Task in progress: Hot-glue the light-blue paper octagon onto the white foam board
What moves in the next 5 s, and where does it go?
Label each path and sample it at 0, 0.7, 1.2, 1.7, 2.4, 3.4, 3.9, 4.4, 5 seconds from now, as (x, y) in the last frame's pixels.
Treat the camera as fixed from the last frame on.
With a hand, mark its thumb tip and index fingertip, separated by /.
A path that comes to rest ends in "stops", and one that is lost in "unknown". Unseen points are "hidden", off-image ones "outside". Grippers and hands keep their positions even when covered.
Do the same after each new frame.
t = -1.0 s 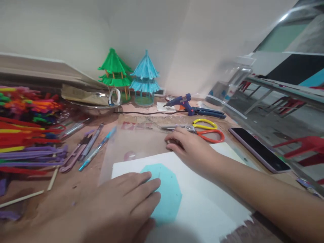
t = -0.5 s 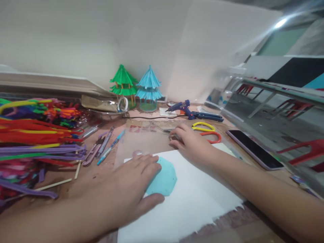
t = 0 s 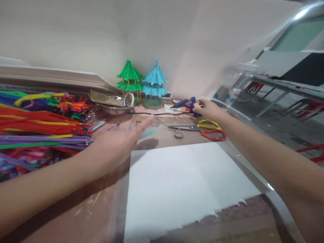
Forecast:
light-blue paper octagon: (158, 165) (152, 160) (153, 167) (154, 167) (154, 167) (154, 166) (153, 166) (148, 145) (147, 150)
dark blue hot glue gun: (186, 104) (209, 112) (186, 152) (179, 155) (180, 154) (180, 155) (195, 110) (203, 87) (184, 103)
right hand: (192, 110)/(192, 105) (194, 128)/(193, 125) (181, 161)/(192, 164) (175, 167)/(175, 162) (178, 164)/(180, 156) (175, 168)/(182, 160) unknown

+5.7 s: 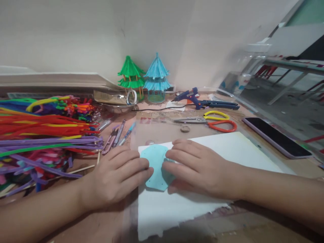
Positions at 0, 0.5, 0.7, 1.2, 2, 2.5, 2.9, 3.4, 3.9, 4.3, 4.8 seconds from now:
left hand: (136, 173)/(150, 172) (135, 169)/(148, 166) (133, 169)/(149, 165) (135, 166)/(150, 163) (137, 168)/(149, 164) (139, 167)/(149, 164) (143, 167)/(150, 166) (143, 164)/(151, 166) (145, 168)/(156, 165) (146, 172)/(156, 165) (146, 171)/(157, 166)
right hand: (166, 192)/(167, 169) (176, 191)/(166, 181) (177, 189)/(164, 179) (175, 187)/(167, 181) (177, 180)/(171, 178) (178, 181)/(171, 179) (177, 182)/(171, 179) (176, 183)/(171, 180) (176, 184)/(172, 182) (172, 196)/(157, 166) (170, 188)/(158, 168)

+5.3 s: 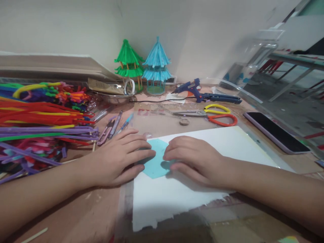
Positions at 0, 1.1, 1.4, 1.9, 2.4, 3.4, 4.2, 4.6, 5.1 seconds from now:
left hand: (142, 163)/(155, 157) (145, 166)/(156, 160) (145, 165)/(154, 161) (142, 164)/(144, 166) (142, 164)/(149, 158) stops
right hand: (169, 168)/(163, 163) (169, 165)/(170, 167) (169, 165)/(170, 167) (164, 174)/(164, 169) (161, 187)/(164, 177) (160, 175)/(156, 159) (163, 184)/(163, 175) (161, 178)/(164, 171) (160, 181)/(164, 174)

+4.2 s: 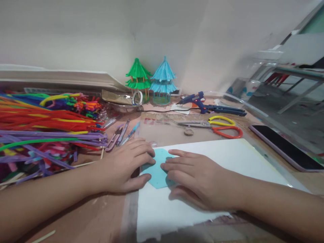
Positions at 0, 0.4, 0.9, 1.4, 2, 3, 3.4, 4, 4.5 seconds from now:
left hand: (149, 174)/(155, 167) (148, 172)/(155, 167) (148, 171)/(154, 167) (148, 172)/(155, 166) (148, 171)/(155, 166) (148, 171)/(154, 167) (149, 172)/(154, 168) (150, 170)/(163, 167) (150, 172)/(164, 169)
right hand: (169, 193)/(169, 184) (167, 186)/(170, 180) (167, 189)/(170, 183) (167, 191)/(169, 184) (168, 192)/(171, 186) (169, 182)/(168, 180) (169, 181)/(168, 181) (170, 187)/(173, 185) (172, 182)/(172, 182)

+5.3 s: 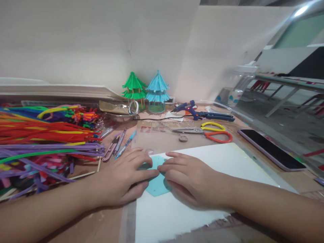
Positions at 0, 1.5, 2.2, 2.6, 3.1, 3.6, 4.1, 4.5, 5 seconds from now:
light-blue paper octagon: (156, 175) (158, 175) (157, 176) (158, 175) (161, 177) (161, 161) (162, 154) (162, 153) (163, 147)
white foam board: (196, 188) (196, 188) (196, 188) (196, 188) (196, 188) (193, 173) (191, 164) (189, 163) (193, 161)
small clear tape roll: (183, 138) (183, 138) (183, 138) (183, 138) (184, 139) (180, 135) (175, 127) (156, 127) (158, 129)
left hand: (144, 180)/(158, 176) (152, 188)/(157, 157) (151, 189)/(161, 158) (151, 187)/(155, 171) (159, 193)/(164, 166) (157, 166)/(162, 151) (162, 170)/(162, 153) (163, 173)/(160, 157) (157, 152)/(157, 153)
right hand: (168, 181)/(164, 184) (168, 164)/(163, 157) (168, 172)/(160, 158) (173, 167)/(164, 157) (192, 140)/(188, 139) (184, 134)/(180, 131) (176, 128)/(169, 126) (163, 124)/(159, 121) (192, 114)/(191, 110)

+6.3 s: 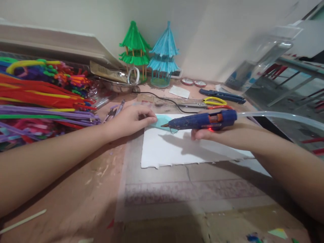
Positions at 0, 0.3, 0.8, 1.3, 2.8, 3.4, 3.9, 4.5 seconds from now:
dark blue hot glue gun: (204, 121) (196, 126) (195, 128) (193, 127) (201, 105) (228, 94) (201, 127) (192, 130)
left hand: (156, 119)/(153, 123) (157, 122)/(153, 125) (156, 121)/(153, 124) (157, 121)/(153, 124) (165, 139)/(179, 122) (156, 131)/(156, 129) (155, 124)/(150, 130) (154, 123)/(150, 129)
right hand: (189, 133)/(195, 133) (181, 138)/(189, 134) (181, 139)/(197, 135) (180, 138)/(193, 135) (194, 108)/(180, 125) (224, 100)/(203, 124) (188, 135)/(198, 130) (180, 139)/(192, 136)

